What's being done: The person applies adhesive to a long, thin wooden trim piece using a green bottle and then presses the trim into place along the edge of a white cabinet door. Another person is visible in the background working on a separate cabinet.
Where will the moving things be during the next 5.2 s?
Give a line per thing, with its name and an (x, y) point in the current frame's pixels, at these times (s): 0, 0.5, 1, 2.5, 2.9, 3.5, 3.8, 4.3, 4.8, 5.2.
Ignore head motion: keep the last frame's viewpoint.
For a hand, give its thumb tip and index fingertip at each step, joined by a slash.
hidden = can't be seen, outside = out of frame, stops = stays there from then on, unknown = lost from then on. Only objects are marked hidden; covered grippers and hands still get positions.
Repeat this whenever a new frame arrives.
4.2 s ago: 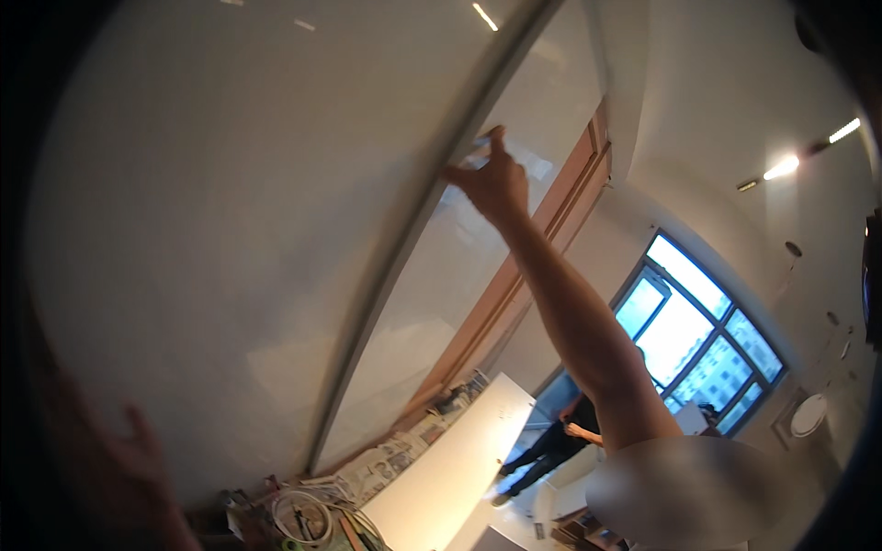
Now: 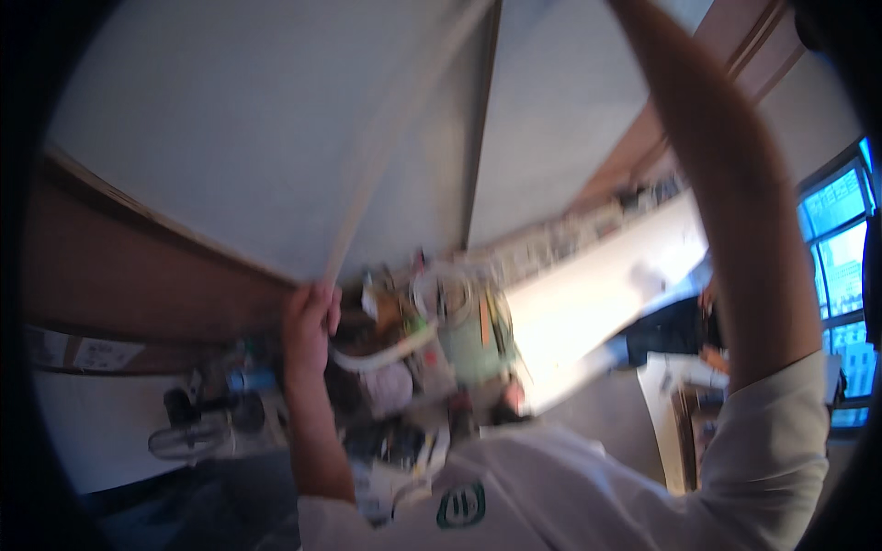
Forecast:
long cream edge trim strip: (369, 172) (331, 74) outside (554, 348) (571, 352) (558, 307) (558, 308) (550, 311) (543, 311) (555, 309)
left hand: (318, 283)/(331, 294) (209, 297)/(218, 306) (254, 266)/(262, 277) (410, 450)/(422, 451) (441, 436)/(439, 437) (493, 348)/(487, 352) (488, 374)/(483, 378) (477, 384)/(474, 388) (476, 375)/(476, 381) (492, 376)/(494, 381)

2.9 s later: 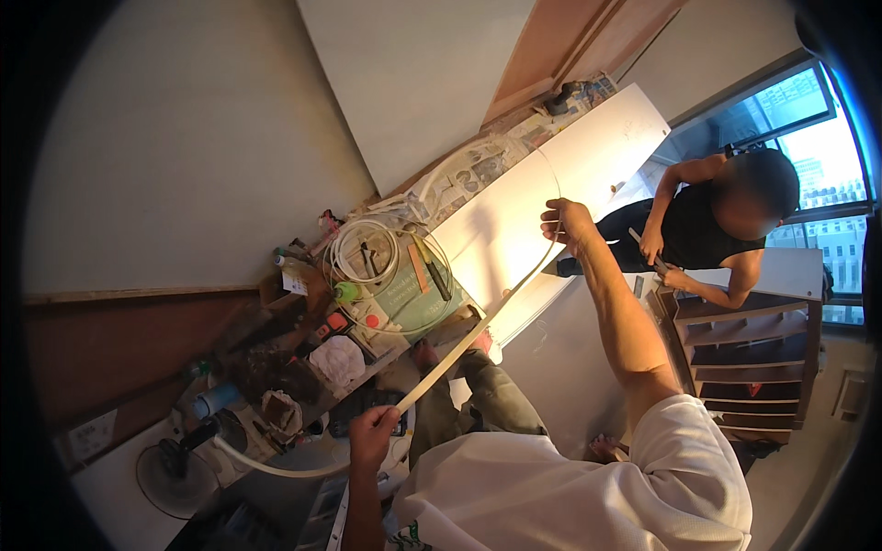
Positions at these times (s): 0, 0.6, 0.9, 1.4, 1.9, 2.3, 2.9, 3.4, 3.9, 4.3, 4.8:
long cream edge trim strip: (521, 285) (502, 234) (504, 235) (496, 240) (488, 242) (501, 237) (512, 241) (509, 226) (518, 233) (514, 227) (514, 213)
left hand: (394, 411)/(395, 412) (437, 295)/(432, 300) (440, 324)/(435, 329) (431, 337)/(430, 342) (426, 329)/(428, 334) (444, 326)/(448, 331) (455, 314)/(452, 317) (454, 314)/(451, 315) (456, 314)/(456, 319) (494, 261)/(495, 258) (504, 236)/(501, 236)
right hand: (555, 203)/(547, 206) (521, 290)/(526, 290) (488, 404)/(511, 393) (484, 394)/(498, 393) stops

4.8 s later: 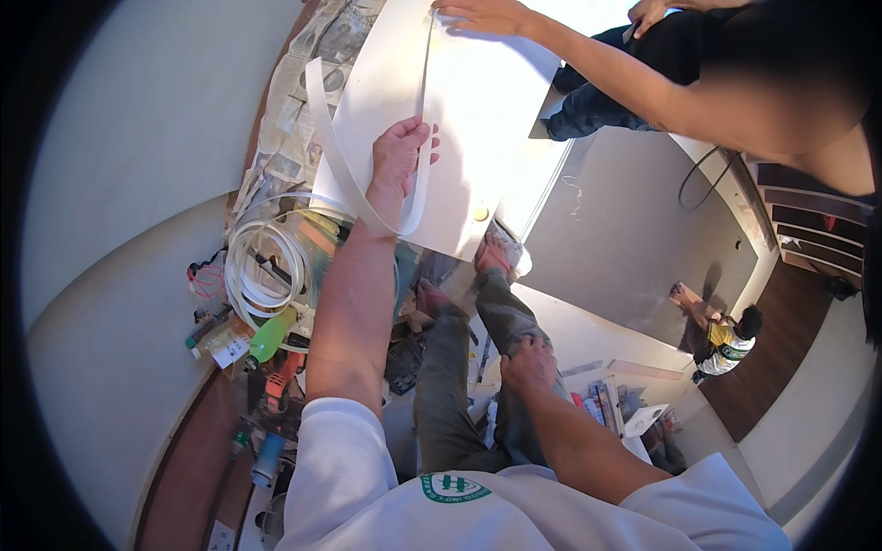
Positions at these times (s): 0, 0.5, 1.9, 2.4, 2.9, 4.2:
long cream edge trim strip: (426, 76) (411, 92) (431, 117) (429, 125) (421, 67) (463, 140)
long cream edge trim strip: (347, 209) (347, 209) (347, 209) (347, 209) (347, 209) (327, 246)
left hand: (426, 122)/(426, 120) (421, 155)/(421, 158) (421, 245)/(434, 237) (416, 235)/(431, 217) (388, 220)/(403, 204) (346, 233)/(348, 240)

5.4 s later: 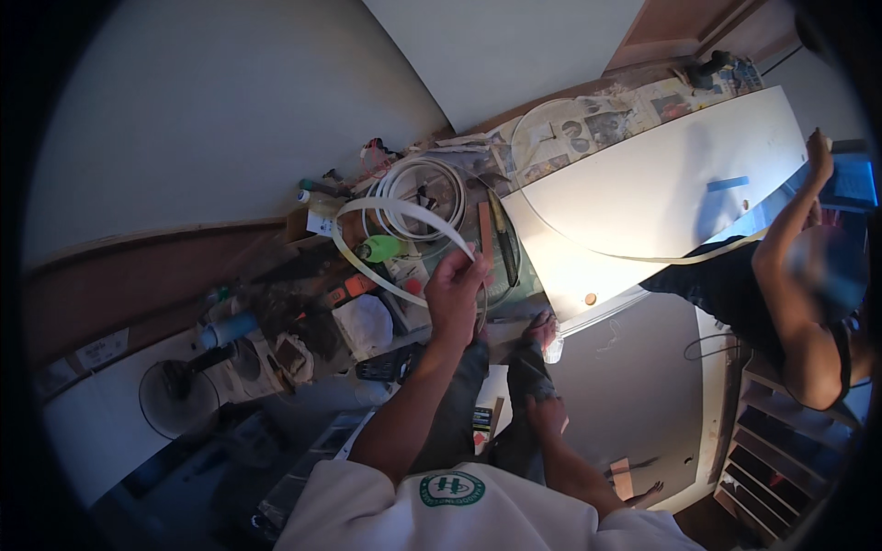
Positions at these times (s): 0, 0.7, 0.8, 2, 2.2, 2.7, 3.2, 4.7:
long cream edge trim strip: (345, 248) hidden hidden outside (199, 466) hidden hidden hidden
left hand: (480, 261)/(474, 247) (356, 323)/(368, 287) (331, 326)/(343, 287) unknown
right hand: (528, 398)/(547, 399) (484, 357)/(488, 336) (443, 367)/(446, 343) unknown

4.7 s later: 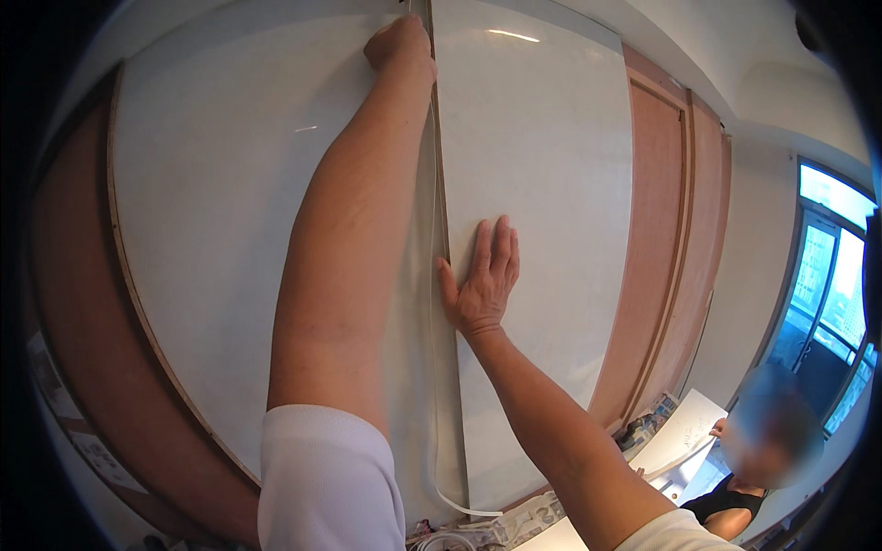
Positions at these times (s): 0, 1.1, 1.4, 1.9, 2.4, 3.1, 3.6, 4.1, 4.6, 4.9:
long cream edge trim strip: (437, 241) (419, 235) (388, 229) (399, 236) (413, 241) (403, 233) (407, 237) (398, 243) (402, 234) (405, 235)
left hand: (414, 20)/(414, 25) (416, 9)/outside (407, 11)/outside (411, 6)/outside outside outside outside (413, 2)/outside (416, 3)/outside (421, 5)/outside

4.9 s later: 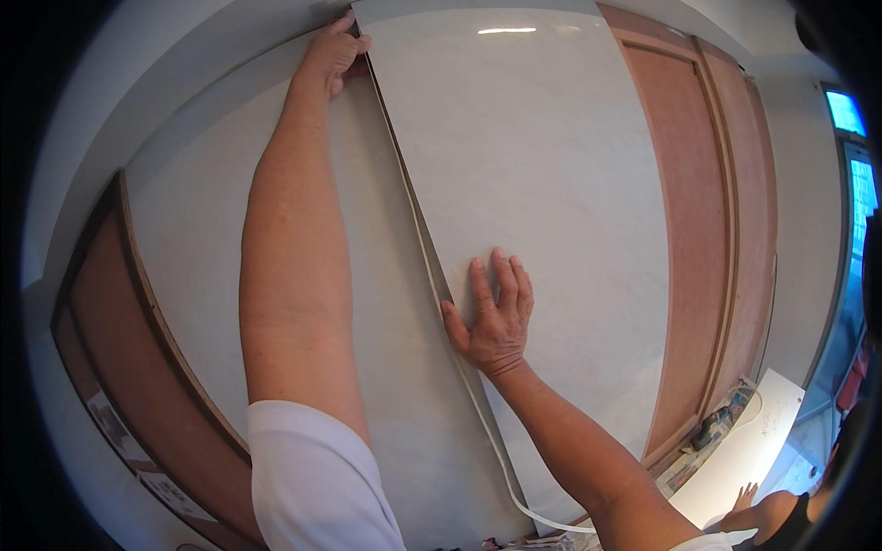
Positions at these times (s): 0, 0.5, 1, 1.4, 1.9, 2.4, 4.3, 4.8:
long cream edge trim strip: (427, 269) (431, 268) (428, 271) (433, 286) (456, 300) (461, 293) (482, 346) (488, 383)
left hand: (370, 36)/(352, 14) (369, 36)/(363, 8) (367, 34)/(353, 17) (366, 35)/(353, 15) (362, 29)/(352, 17) (387, 72)/(382, 77) (406, 144)/(407, 143) unknown
right hand: (451, 305)/(478, 259) (453, 305)/(480, 259) (453, 306)/(478, 260) (433, 327)/(472, 264) (461, 324)/(462, 270) (470, 322)/(468, 266) (476, 371)/(488, 334) (500, 440)/(516, 410)

